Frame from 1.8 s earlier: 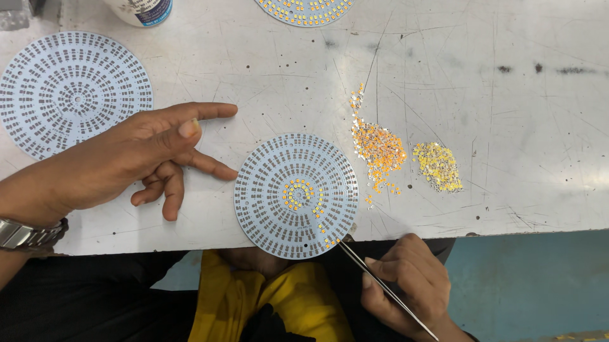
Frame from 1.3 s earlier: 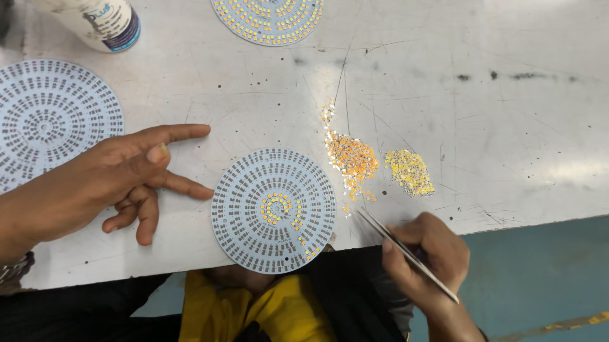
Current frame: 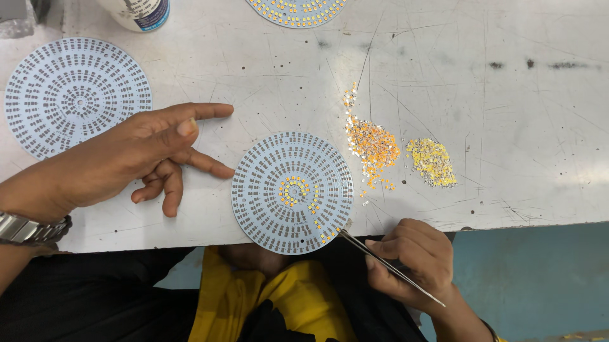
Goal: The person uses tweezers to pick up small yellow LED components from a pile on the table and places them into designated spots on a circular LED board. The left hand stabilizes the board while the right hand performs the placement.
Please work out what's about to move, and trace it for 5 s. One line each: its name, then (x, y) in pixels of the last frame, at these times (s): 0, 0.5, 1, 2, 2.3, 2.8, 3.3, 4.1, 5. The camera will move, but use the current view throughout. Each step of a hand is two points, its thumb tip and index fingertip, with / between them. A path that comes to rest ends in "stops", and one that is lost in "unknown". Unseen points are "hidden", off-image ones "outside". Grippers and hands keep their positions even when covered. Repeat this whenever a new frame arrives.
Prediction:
metal tweezers: (391, 268) (405, 242) (404, 243) (405, 249) (394, 260) (416, 234) (409, 238) (402, 251) (478, 200)
left hand: (201, 121)/(230, 112) (196, 126)/(217, 117) (194, 126)/(218, 117) (193, 127)/(219, 117) (195, 129)/(223, 116) (193, 129)/(219, 117) (187, 131)/(216, 119) (192, 127)/(220, 117) (201, 129)/(214, 118)
right hand: (366, 253)/(376, 248) (387, 227)/(397, 222) (384, 229)/(394, 222) (381, 235)/(390, 231) (367, 251)/(376, 242) (389, 224)/(398, 217) (386, 227)/(396, 217) (376, 244)/(386, 235) (494, 202)/(481, 212)

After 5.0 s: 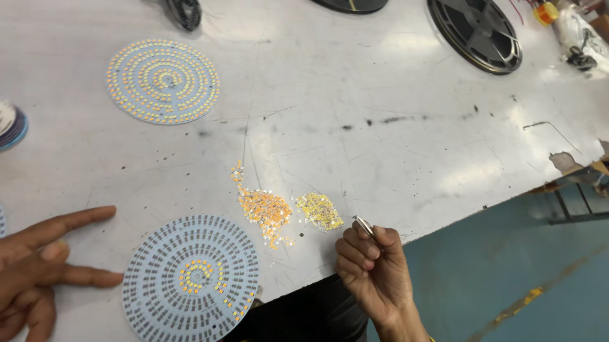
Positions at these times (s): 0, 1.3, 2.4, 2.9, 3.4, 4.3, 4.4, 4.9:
metal tweezers: (366, 229) (350, 280) (337, 274) (322, 282) (340, 262) (328, 267) (329, 266) (318, 278)
left hand: (88, 229)/(107, 212) (104, 224)/(114, 211) (99, 224)/(104, 213) (102, 223)/(115, 210) (92, 230)/(104, 218) (83, 232)/(96, 222) (83, 233)/(99, 220) (75, 234)/(108, 214)
right hand: (378, 228)/(371, 239) (316, 275)/(323, 266) (315, 275)/(319, 263) (300, 290)/(302, 276) (319, 260)/(326, 251) (309, 270)/(314, 257) (309, 269)/(314, 258) (297, 286)/(297, 275)

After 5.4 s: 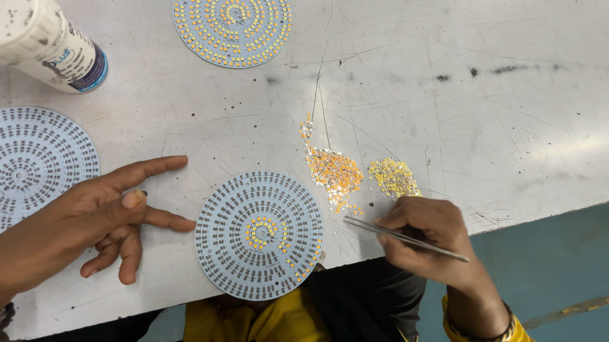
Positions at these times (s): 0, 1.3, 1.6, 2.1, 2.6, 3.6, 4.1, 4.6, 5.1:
metal tweezers: (406, 239) (408, 239) (386, 243) (392, 240) (420, 229) (409, 225) (408, 227) (388, 226) (383, 228)
left hand: (160, 178)/(173, 168) (150, 184)/(164, 170) (152, 186)/(178, 165) (152, 184)/(176, 166) (150, 184)/(165, 173) (149, 186)/(164, 173) (154, 184)/(167, 172) (159, 181)/(187, 163) (156, 181)/(184, 164)
right hand: (382, 234)/(386, 226) (383, 237)/(388, 227) (367, 249)/(367, 237) (372, 239)/(372, 227) (395, 216)/(400, 210) (387, 220)/(393, 206) (386, 221)/(390, 209) (370, 237)/(367, 225) (366, 237)/(361, 224)

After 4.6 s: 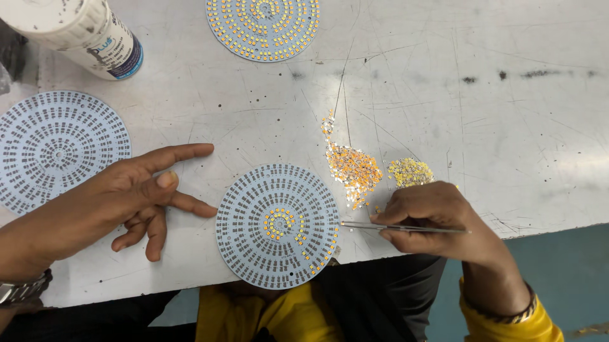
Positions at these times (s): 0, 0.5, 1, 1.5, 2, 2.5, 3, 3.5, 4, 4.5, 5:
metal tweezers: (403, 228) (398, 229) (536, 163) (548, 160) (509, 202) (532, 240) (510, 239) (428, 273) (427, 255) (433, 252) (432, 265)
left hand: (184, 169)/(208, 153) (181, 169)/(205, 154) (181, 161)/(195, 155) (183, 163)/(194, 152) (169, 176)/(182, 159) (167, 175)/(182, 158) (171, 158)/(188, 153) (180, 146)/(198, 145) (189, 152)/(205, 143) (191, 156)/(208, 146) (214, 152)/(233, 131)
right hand: (384, 238)/(381, 226) (380, 237)/(376, 224) (546, 164)/(535, 168) (566, 167)/(550, 170) (509, 189)/(498, 185) (535, 234)/(516, 229) (513, 252)/(490, 234) (408, 264)/(412, 249) (405, 237)/(416, 230) (409, 232)/(419, 227) (406, 246)/(413, 241)

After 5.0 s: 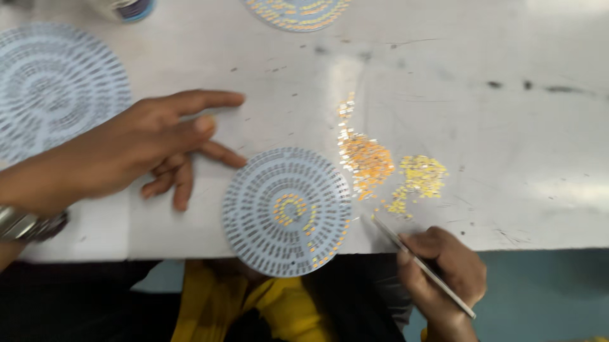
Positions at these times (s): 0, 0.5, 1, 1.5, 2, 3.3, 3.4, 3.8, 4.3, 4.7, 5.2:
metal tweezers: (423, 268) (362, 292) (359, 296) (418, 265) (430, 275) (412, 275) (407, 278) (362, 288) (384, 294) (410, 270) (408, 269)
left hand: (219, 118)/(239, 101) (209, 122)/(248, 95) (218, 121)/(245, 97) (213, 117)/(221, 108) (202, 117)/(215, 108) (203, 123)/(230, 109) (206, 124)/(231, 107) (214, 121)/(243, 102) (214, 123)/(235, 105) (206, 120)/(227, 107) (209, 119)/(228, 106)
right hand: (400, 245)/(408, 241) (344, 272)/(353, 267) (342, 274)/(351, 267) (397, 246)/(409, 241) (411, 248)/(422, 246) (389, 255)/(402, 250) (382, 258)/(394, 252) (340, 270)/(352, 264) (356, 271)/(368, 261) (389, 252)/(403, 246) (386, 251)/(400, 245)

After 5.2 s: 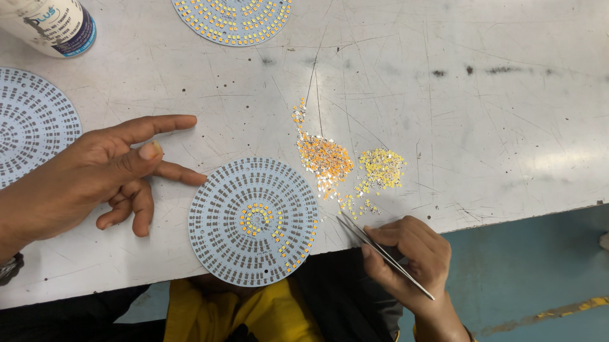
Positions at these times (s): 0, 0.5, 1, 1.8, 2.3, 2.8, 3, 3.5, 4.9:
metal tweezers: (385, 256) (379, 256) (388, 255) (352, 267) (382, 267) (423, 238) (420, 239) (370, 262) (411, 244)
left hand: (168, 138)/(191, 123) (168, 138)/(190, 124) (165, 139)/(189, 124) (168, 140)/(203, 118) (174, 139)/(186, 124) (158, 141)/(171, 133) (156, 142)/(171, 132) (168, 142)/(198, 119) (170, 136)/(178, 128)
right hand: (363, 242)/(375, 235) (358, 245)/(369, 233) (363, 240)/(374, 233) (329, 255)/(336, 248) (352, 250)/(360, 241) (402, 224)/(409, 216) (399, 225)/(407, 218) (347, 251)/(354, 239) (388, 235)/(394, 227)

